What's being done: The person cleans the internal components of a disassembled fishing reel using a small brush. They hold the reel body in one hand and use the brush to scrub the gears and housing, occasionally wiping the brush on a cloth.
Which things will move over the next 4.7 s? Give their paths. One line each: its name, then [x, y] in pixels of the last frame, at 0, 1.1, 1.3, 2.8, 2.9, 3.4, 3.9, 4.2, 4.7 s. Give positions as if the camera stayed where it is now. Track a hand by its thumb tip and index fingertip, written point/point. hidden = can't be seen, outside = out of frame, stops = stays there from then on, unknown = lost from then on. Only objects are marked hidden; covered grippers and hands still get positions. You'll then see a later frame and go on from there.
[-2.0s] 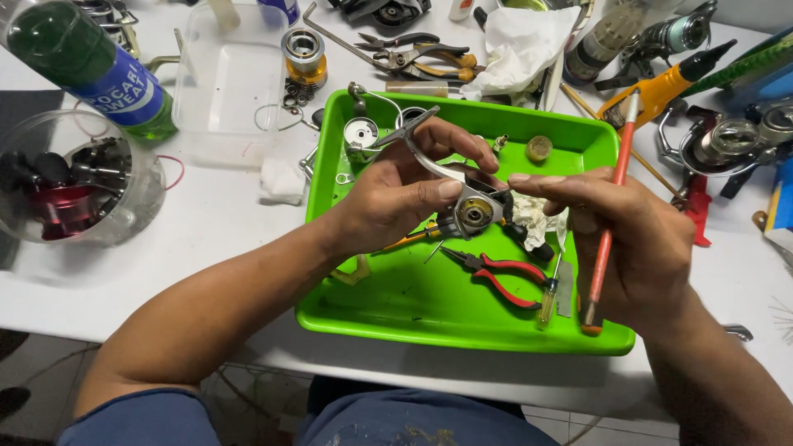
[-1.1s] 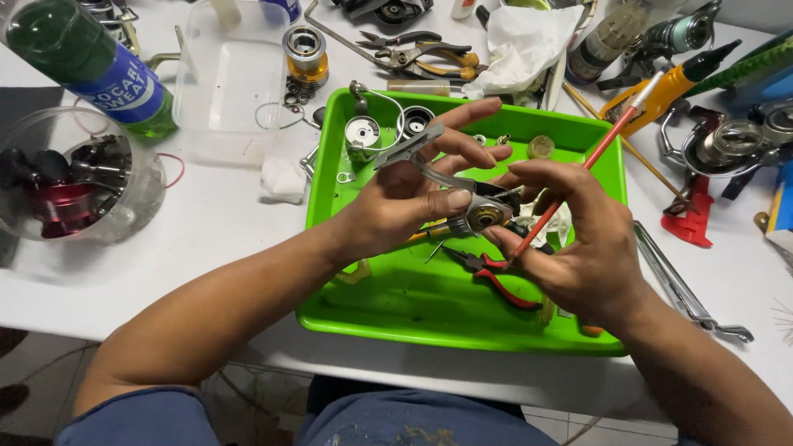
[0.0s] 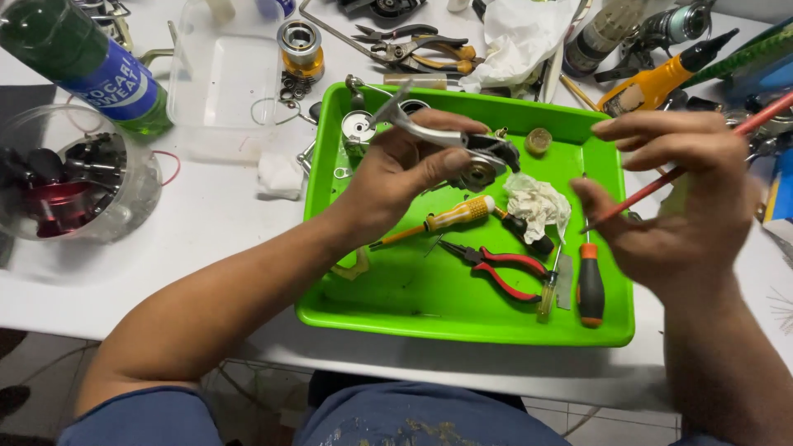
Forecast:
silver fishing reel body: [475, 159] [485, 210] [485, 209] [491, 212] [492, 214] [480, 188] [470, 177] [459, 149] [457, 144]
small red-handled brush: [694, 165] [617, 107] [658, 107] [596, 206] [589, 202] [579, 159] [615, 126] [587, 122] [606, 145]
small crumpled stained tissue: [537, 206] [532, 148] [575, 131] [521, 188] stops
left hand: [464, 160]/[480, 132] [468, 213]/[497, 193] [468, 207]/[499, 191] [477, 218]/[503, 197] [478, 219]/[502, 197] [465, 186]/[487, 164] [450, 171]/[475, 136] [441, 141]/[458, 98] [438, 133]/[446, 94]
right hand: [569, 177]/[635, 161] [543, 168]/[574, 161] [582, 158]/[616, 153] [517, 251]/[536, 182] [511, 247]/[533, 181] [506, 202]/[520, 138] [560, 155]/[564, 94] [601, 152]/[570, 83] [587, 173]/[587, 148]

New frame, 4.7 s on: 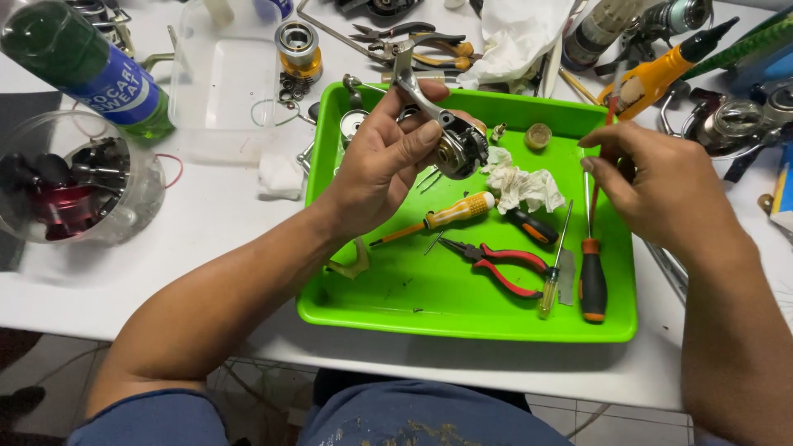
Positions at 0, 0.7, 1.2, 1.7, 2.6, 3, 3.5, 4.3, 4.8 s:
small red-handled brush: [606, 139] [624, 177] [574, 199] [577, 254] stops
thin metal pin: [432, 244] [432, 244] [432, 244] [424, 246] [533, 160] [502, 150] [481, 156] [475, 167] [473, 170]
left hand: [436, 131]/[443, 92] [435, 131]/[443, 96] [432, 131]/[442, 95] [430, 131]/[442, 96] [438, 129]/[432, 102] [440, 124]/[429, 107] [442, 124]/[429, 108] [444, 131]/[433, 109] [448, 135]/[435, 113]
right hand: [588, 168]/[588, 143] [611, 183]/[621, 170] [539, 198]/[550, 182] [453, 238]/[458, 235] [568, 148]/[579, 156] [555, 120]/[587, 162] [563, 120]/[573, 169] [510, 168]/[519, 156] [509, 167]/[517, 154]

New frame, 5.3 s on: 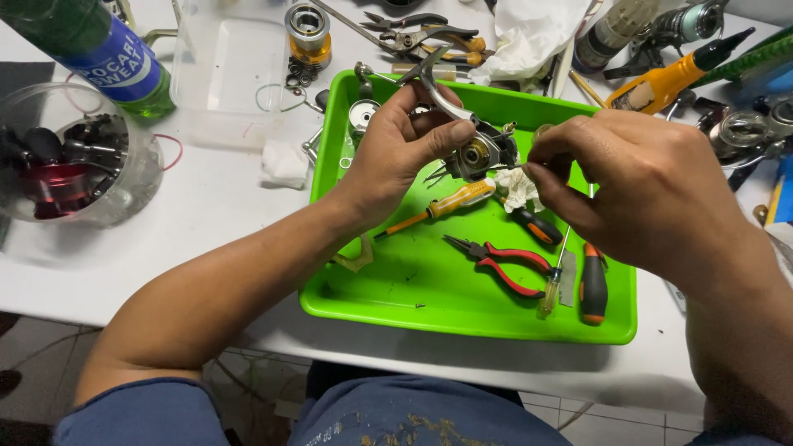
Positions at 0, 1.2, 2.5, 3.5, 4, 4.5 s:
silver fishing reel body: [478, 149] [476, 148] [464, 125] [468, 133] stops
small red-handled brush: [602, 260] [602, 260] [622, 168] [652, 99] [677, 106] [587, 258]
left hand: [467, 129]/[455, 105] [463, 126]/[453, 105] [453, 106]/[438, 100] [458, 113]/[443, 106] stops
right hand: [529, 167]/[542, 153] [558, 166]/[561, 151] [623, 151]/[611, 133] [605, 99]/[588, 113] [635, 101]/[620, 108] [547, 231]/[541, 205]

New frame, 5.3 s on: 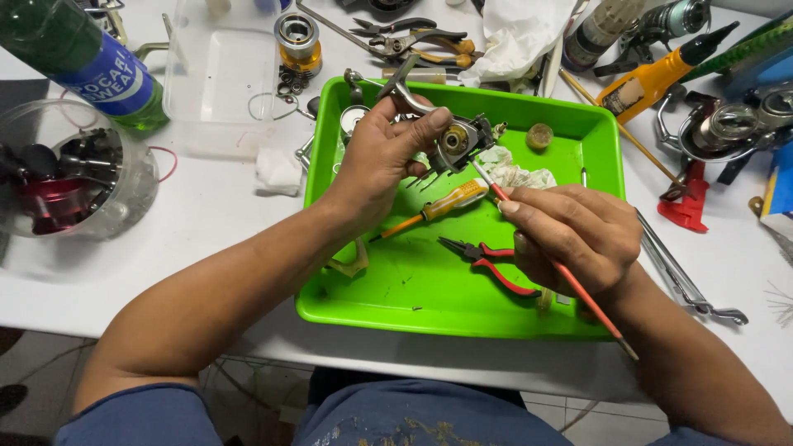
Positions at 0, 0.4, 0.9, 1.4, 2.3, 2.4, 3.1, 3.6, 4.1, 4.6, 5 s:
silver fishing reel body: [456, 136] [462, 141] [463, 141] [458, 140] [462, 143] [461, 143] [471, 160] [481, 175] [479, 185] [489, 187] [493, 183]
small red-handled brush: [554, 259] [572, 266] [578, 263] [584, 274] [579, 276] [584, 278] [655, 249] [665, 246] [675, 254] [662, 271] [668, 269]
left hand: [445, 116]/[433, 114] [447, 120]/[440, 112] [445, 122]/[443, 107] [439, 120]/[441, 104] [444, 122]/[446, 107] [445, 123]/[446, 108] [454, 139]/[455, 118] [467, 160]/[471, 131] [472, 172]/[479, 144] [470, 174]/[477, 145] [467, 167]/[476, 140]
right hand: [523, 231]/[510, 207] [540, 239]/[526, 210] [546, 239]/[534, 210] [551, 259]/[539, 220] [549, 258]/[535, 222] [554, 253]/[539, 220] [640, 242]/[601, 220] [642, 236]/[600, 213] [656, 246]/[612, 230] [628, 259]/[589, 243] [628, 253]/[593, 241]

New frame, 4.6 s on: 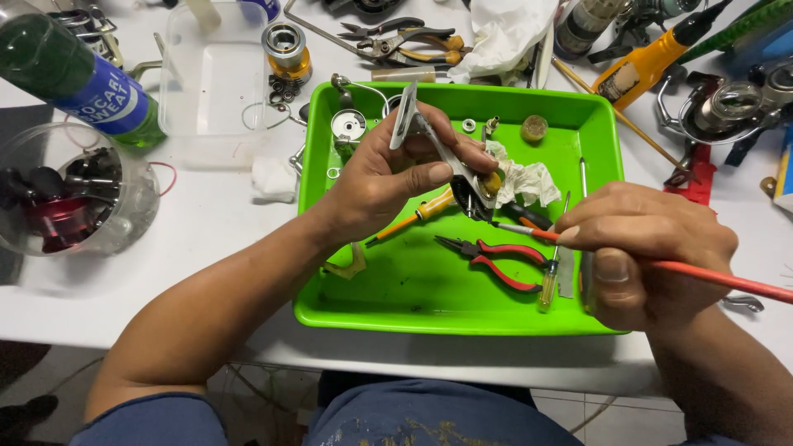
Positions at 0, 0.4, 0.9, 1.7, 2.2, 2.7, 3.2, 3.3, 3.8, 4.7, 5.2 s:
silver fishing reel body: [467, 183] [471, 180] [470, 175] [468, 173] [450, 197] [444, 197] [445, 197] [445, 197] [446, 193] [445, 188] [443, 179]
small red-handled brush: [644, 260] [650, 258] [639, 269] [682, 168] [606, 132] [567, 151] [555, 156] [553, 156] [552, 151] [562, 140] [562, 143]
left hand: [447, 172]/[453, 143] [444, 166]/[451, 138] [435, 155]/[443, 127] [433, 152]/[440, 124] [431, 154]/[445, 137] [432, 148]/[449, 136] [436, 148]/[447, 135] [435, 146]/[447, 134] [436, 142]/[446, 132] [433, 137]/[443, 128] [430, 127]/[435, 124]
right hand: [608, 249]/[572, 235] [607, 244]/[576, 232] [602, 259]/[568, 236] [681, 174]/[640, 138] [575, 120]/[559, 108] [530, 163]/[522, 157] [523, 163]/[516, 161] [522, 161]/[516, 159] [521, 155]/[516, 158] [532, 141]/[529, 145] [494, 192]/[515, 134]

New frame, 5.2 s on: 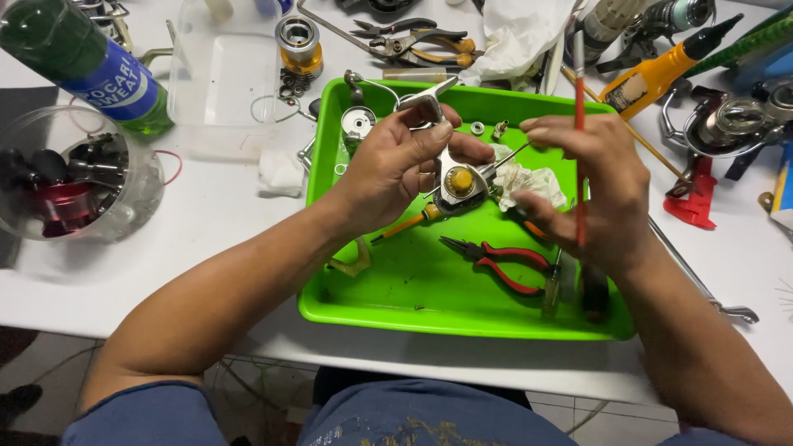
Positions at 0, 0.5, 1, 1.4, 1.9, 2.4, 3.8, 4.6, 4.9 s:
silver fishing reel body: [458, 180] [480, 180] [495, 162] [496, 165] [481, 144] [480, 140] [494, 167] [495, 169] [490, 157]
small red-handled brush: [580, 149] [540, 166] [558, 158] [552, 167] [692, 121] [636, 102] [673, 176] [669, 177] [669, 193]
left hand: [449, 127]/[453, 124] [460, 137]/[472, 128] [483, 194]/[500, 145] [488, 197]/[495, 159] [479, 172]/[476, 150] [474, 162]/[470, 147] [491, 196]/[485, 164] [491, 199]/[487, 165] [489, 184]/[482, 161]
right hand: [509, 195]/[533, 138] [481, 209]/[500, 165] [505, 204]/[523, 152] [490, 214]/[526, 161] [637, 107]/[607, 112] [597, 103]/[595, 112] [681, 167]/[644, 169] [689, 154]/[660, 166] [683, 189]/[645, 181]

